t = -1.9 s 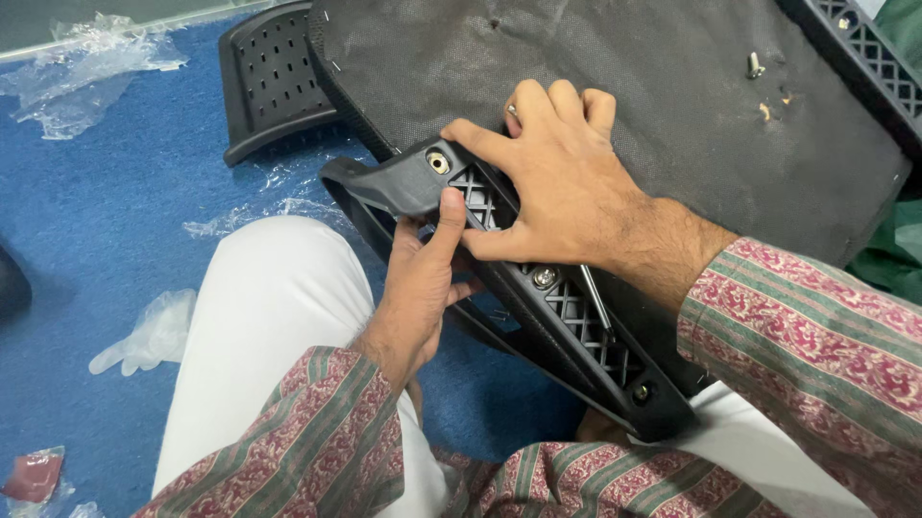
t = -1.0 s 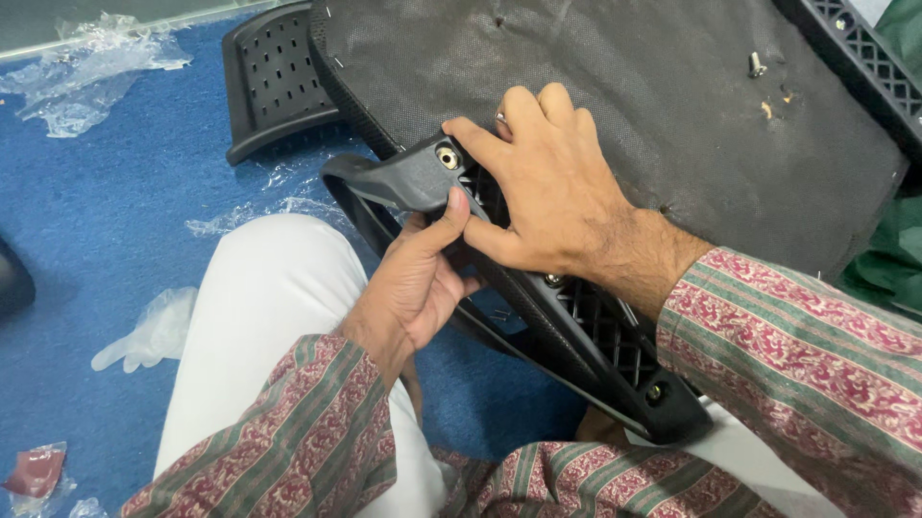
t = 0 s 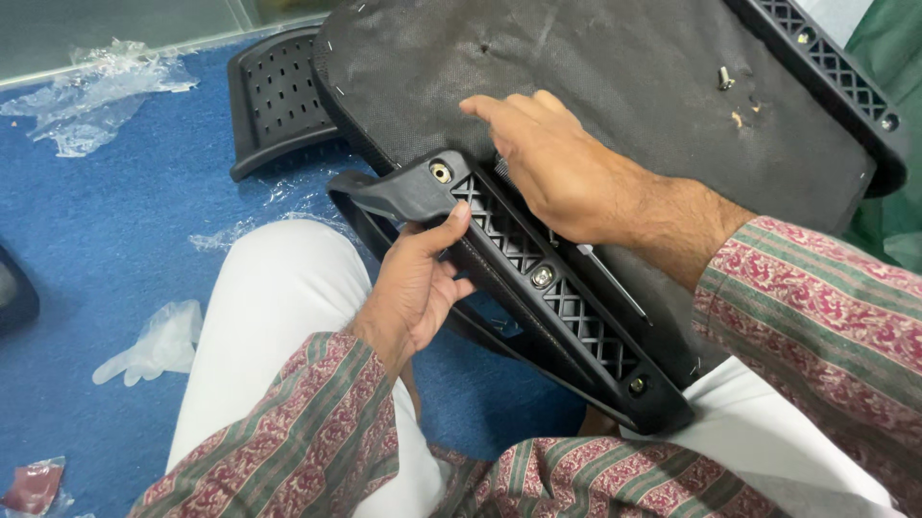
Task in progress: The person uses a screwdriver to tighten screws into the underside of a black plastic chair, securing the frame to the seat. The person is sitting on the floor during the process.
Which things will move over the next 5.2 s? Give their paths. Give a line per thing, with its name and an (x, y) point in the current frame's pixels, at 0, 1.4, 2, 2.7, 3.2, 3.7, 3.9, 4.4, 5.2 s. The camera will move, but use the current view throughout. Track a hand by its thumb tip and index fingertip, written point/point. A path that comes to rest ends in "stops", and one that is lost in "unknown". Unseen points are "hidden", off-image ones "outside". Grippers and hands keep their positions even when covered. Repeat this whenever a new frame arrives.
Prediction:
silver screw: hidden (444, 164) (442, 165) (443, 163) (444, 164) (446, 169) (446, 170) (441, 168) (493, 214)
left hand: (461, 208)/(464, 202) (481, 211)/(465, 200) stops
right hand: (510, 156)/(467, 102) (446, 174)/(450, 155) (439, 172)/(447, 156) (443, 171)/(448, 153) (446, 179)/(448, 166) (454, 173)/(457, 164) (454, 176)/(454, 167) (449, 177)/(450, 172) (507, 175)/(524, 142)

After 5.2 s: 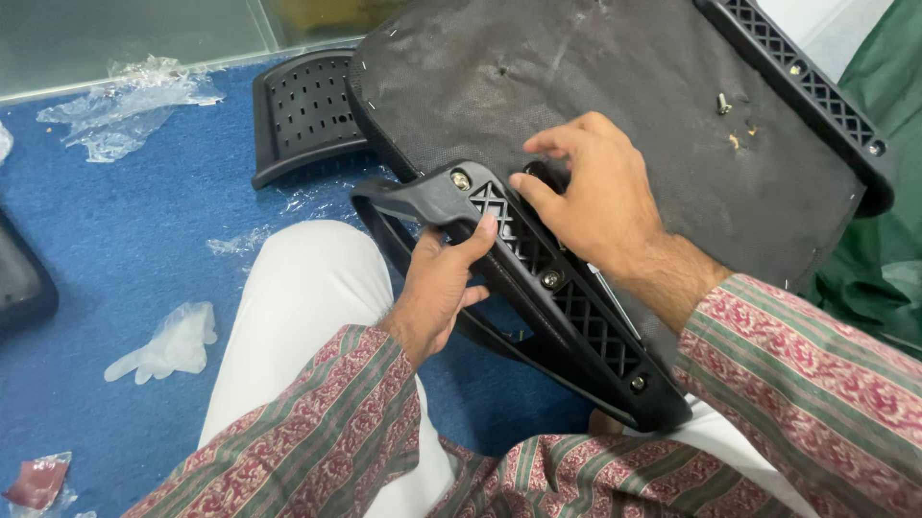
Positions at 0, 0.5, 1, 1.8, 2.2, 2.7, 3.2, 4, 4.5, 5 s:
black-handled screwdriver: (576, 245) (568, 156) (632, 81) (900, 71) (884, 93) (814, 141) (861, 131) (820, 137) (816, 138) hidden
black plastic lattice armrest: (526, 291) (514, 282) (521, 285) (570, 301) (566, 305) stops
black chair seat: (619, 137) (610, 136) (611, 138) (646, 139) (646, 143) (643, 146) (648, 140) (659, 137) stops
left hand: (491, 217)/(472, 212) (479, 206)/(468, 217) (482, 211)/(478, 230) (532, 250)/(540, 261) (525, 250)/(532, 257) (511, 242)/(522, 254) (483, 229)/(526, 250) stops
right hand: (516, 185)/(532, 154) (545, 165)/(556, 143) (564, 116)/(559, 69) (625, 163)/outside (639, 174)/(795, 36) (624, 193)/(738, 99) (619, 186)/(724, 78) (587, 194)/(657, 102) (578, 195)/(644, 98) (608, 145)/(642, 46)

